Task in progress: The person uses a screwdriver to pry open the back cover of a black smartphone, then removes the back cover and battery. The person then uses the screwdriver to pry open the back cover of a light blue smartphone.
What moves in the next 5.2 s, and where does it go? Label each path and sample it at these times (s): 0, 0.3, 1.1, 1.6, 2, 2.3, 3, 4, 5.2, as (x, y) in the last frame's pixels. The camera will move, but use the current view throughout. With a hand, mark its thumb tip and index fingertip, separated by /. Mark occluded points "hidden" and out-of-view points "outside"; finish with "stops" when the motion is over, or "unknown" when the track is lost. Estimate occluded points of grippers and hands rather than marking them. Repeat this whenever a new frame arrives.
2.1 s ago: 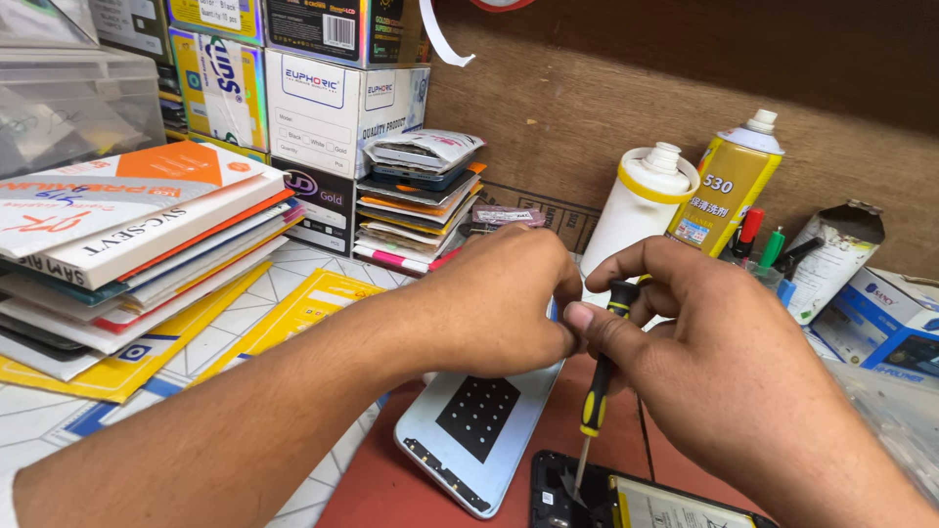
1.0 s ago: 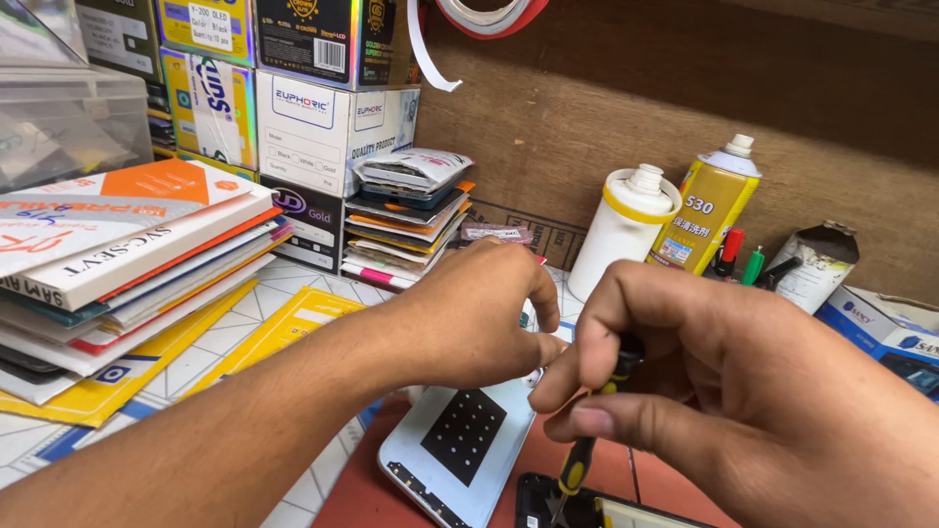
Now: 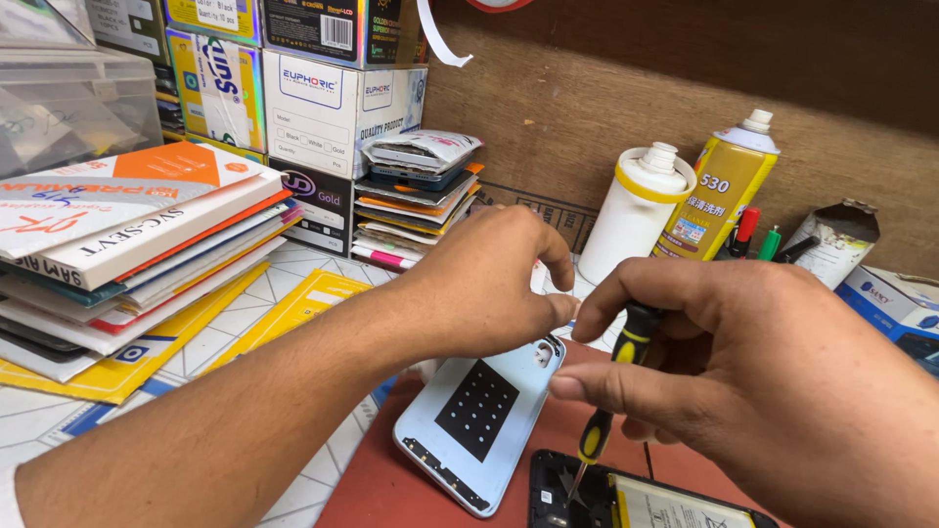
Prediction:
yellow and black screwdriver: (610, 396) (612, 402) (595, 399) (598, 393) (604, 396) (582, 388) (598, 386) (582, 388) (570, 398)
left hand: (572, 312)/(563, 291) (568, 307)/(561, 290) (565, 312)/(559, 292) (574, 314)/(559, 292) (566, 308)/(562, 293) (557, 305)/(550, 285) (536, 281)/(525, 272) (535, 257)/(522, 252) (527, 266)/(517, 264)
right hand: (599, 392)/(616, 369) (586, 408)/(573, 370) (583, 413)/(549, 377) (584, 397)/(574, 345) (579, 398)/(580, 358) (582, 398)/(548, 325) (562, 340)/(579, 285) (555, 359)/(572, 285) (565, 367)/(568, 298)

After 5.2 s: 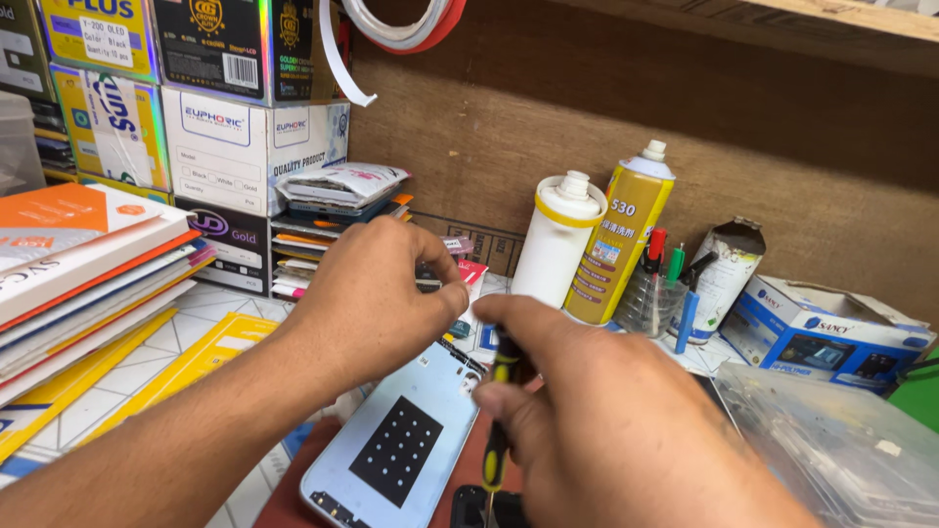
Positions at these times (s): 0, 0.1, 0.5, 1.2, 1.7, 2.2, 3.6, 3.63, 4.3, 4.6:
yellow and black screwdriver: (499, 425) (496, 430) (498, 435) (495, 430) (488, 424) (494, 427) (505, 442) (504, 442) (510, 428) (518, 430)
left hand: (455, 295)/(447, 292) (452, 297)/(449, 289) (455, 298)/(448, 293) (467, 309)/(449, 300) (479, 313)/(453, 300) (481, 311)/(455, 299) (467, 310)/(455, 299) (467, 314)/(455, 300) (502, 326)/(454, 307) (489, 325)/(456, 305)
right hand: (492, 395)/(496, 325) (485, 398)/(490, 321) (485, 398)/(482, 315) (497, 418)/(484, 316) (471, 410)/(467, 318) (500, 408)/(486, 323) (467, 430)/(463, 366) (464, 433)/(460, 367) (497, 438)/(455, 343) (501, 448)/(449, 349)

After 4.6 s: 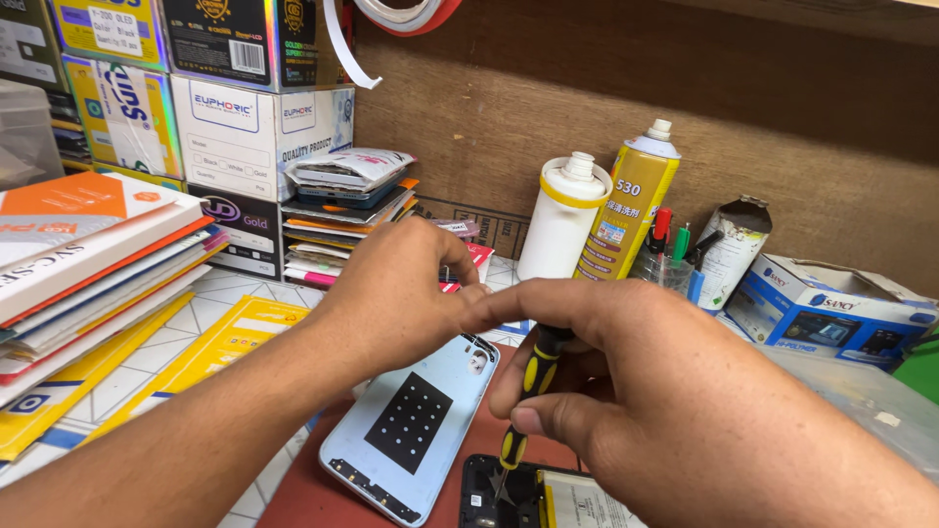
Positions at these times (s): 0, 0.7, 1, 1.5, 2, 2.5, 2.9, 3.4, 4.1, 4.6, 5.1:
yellow and black screwdriver: (528, 403) (543, 398) (566, 403) (549, 384) (561, 396) (580, 399) (569, 397) (579, 375) (614, 374) (611, 380) (634, 414)
left hand: (498, 307)/(466, 289) (498, 467)/(485, 440) (515, 515)/(513, 472) (510, 499)/(501, 480) (478, 494)/(495, 486) (479, 514)/(498, 503) (465, 504)/(483, 483) (475, 516)/(492, 478) outside/(504, 454) outside/(507, 464) outside/(524, 460)
right hand: (512, 420)/(461, 328) (521, 411)/(514, 313) (531, 403)/(547, 310) (512, 385)/(539, 295) (544, 402)/(557, 313) (571, 410)/(580, 316) (558, 406)/(566, 288) (576, 365)/(596, 276) (602, 358)/(623, 273) (592, 363)/(598, 284) (616, 401)/(607, 298)

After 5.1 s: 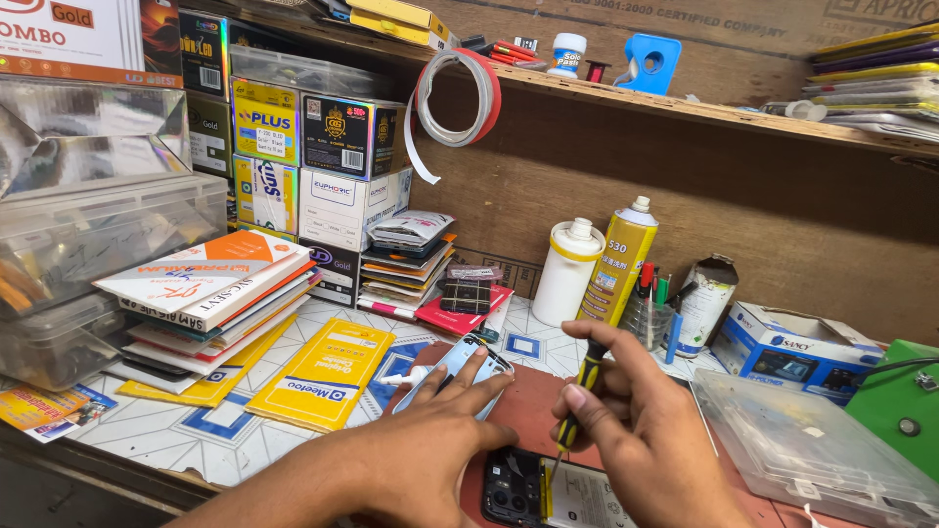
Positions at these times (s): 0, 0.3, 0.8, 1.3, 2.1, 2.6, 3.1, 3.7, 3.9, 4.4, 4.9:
yellow and black screwdriver: (578, 400) (566, 405) (555, 411) (562, 413) (563, 422) (565, 418) (564, 423) (570, 424) (569, 426) (561, 434) (567, 418)
left hand: outside/(513, 440) outside/(522, 434) outside/(509, 462) (525, 498)/(499, 467) (516, 443)/(483, 457) (511, 410)/(502, 385) (510, 397)/(520, 343) (516, 407)/(529, 393) (513, 412)/(519, 403) (509, 456)/(528, 430) (522, 470)/(531, 465)
right hand: (565, 391)/(564, 325) (558, 405)/(558, 342) (540, 407)/(535, 337) (549, 411)/(555, 341) (551, 409)/(557, 351) (553, 414)/(559, 362) (549, 419)/(558, 356) (560, 409)/(559, 340) (556, 412)/(554, 336) (542, 419)/(554, 357) (560, 421)/(548, 342)

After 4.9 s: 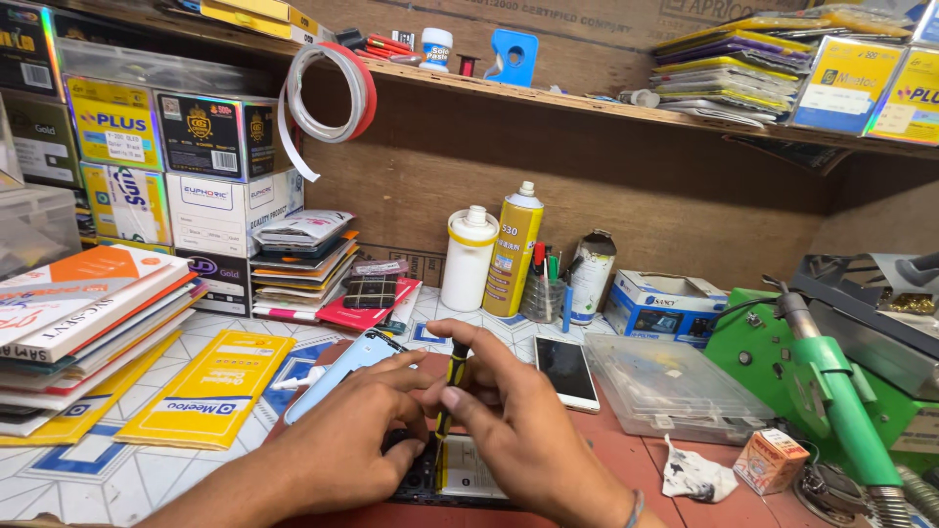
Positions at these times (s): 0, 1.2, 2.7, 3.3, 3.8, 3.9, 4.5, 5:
left hand: (419, 448)/(427, 442) (412, 456)/(420, 414) (387, 446)/(420, 438) (375, 440)/(404, 438) stops
right hand: (443, 396)/(427, 325) (416, 404)/(416, 333) (436, 401)/(432, 336) (423, 394)/(430, 332) (431, 394)/(431, 336) (439, 390)/(438, 329) (429, 388)/(424, 318) (416, 402)/(420, 334)

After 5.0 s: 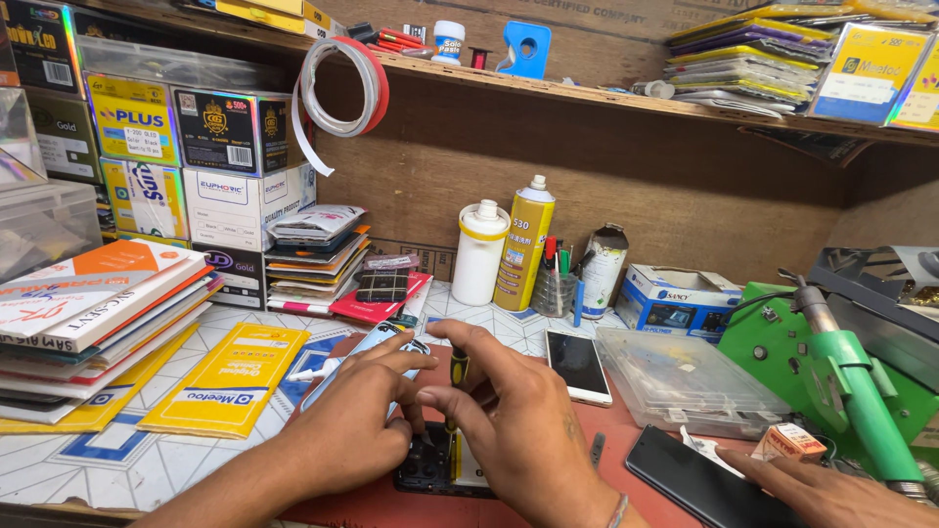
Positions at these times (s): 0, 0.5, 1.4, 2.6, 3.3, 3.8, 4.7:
yellow and black screwdriver: (455, 393) (454, 394) (453, 393) (465, 384) (455, 392) (454, 393) (475, 376)
left hand: (391, 432)/(412, 430) (391, 429)/(413, 428) (397, 431)/(419, 429) (415, 424)/(429, 410) (417, 381)/(414, 373) (418, 389)/(421, 368) (423, 399)/(407, 356)
right hand: (429, 395)/(433, 327) (444, 388)/(432, 324) (448, 390)/(433, 325) (452, 378)/(449, 314) (444, 388)/(438, 322) (449, 391)/(438, 331) (462, 374)/(477, 301)

